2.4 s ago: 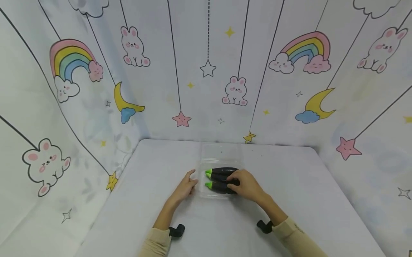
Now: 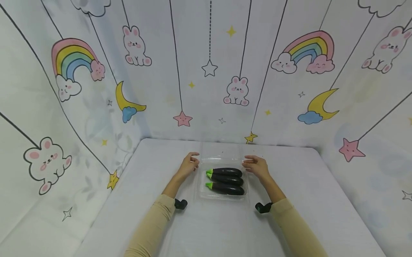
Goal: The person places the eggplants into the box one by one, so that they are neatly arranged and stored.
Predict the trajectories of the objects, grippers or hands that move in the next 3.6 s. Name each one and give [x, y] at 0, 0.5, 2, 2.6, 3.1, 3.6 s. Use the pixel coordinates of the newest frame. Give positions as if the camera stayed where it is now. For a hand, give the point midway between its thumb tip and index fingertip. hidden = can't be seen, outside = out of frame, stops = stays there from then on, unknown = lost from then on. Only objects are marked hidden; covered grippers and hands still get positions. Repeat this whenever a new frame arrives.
clear plastic box with hinged lid: [221, 171] [222, 170] [223, 180] stops
left hand: [200, 158] [200, 159] [199, 163] [196, 172] [195, 186] [197, 195]
right hand: [246, 160] [246, 161] [248, 167] [252, 181] [252, 192] [251, 199]

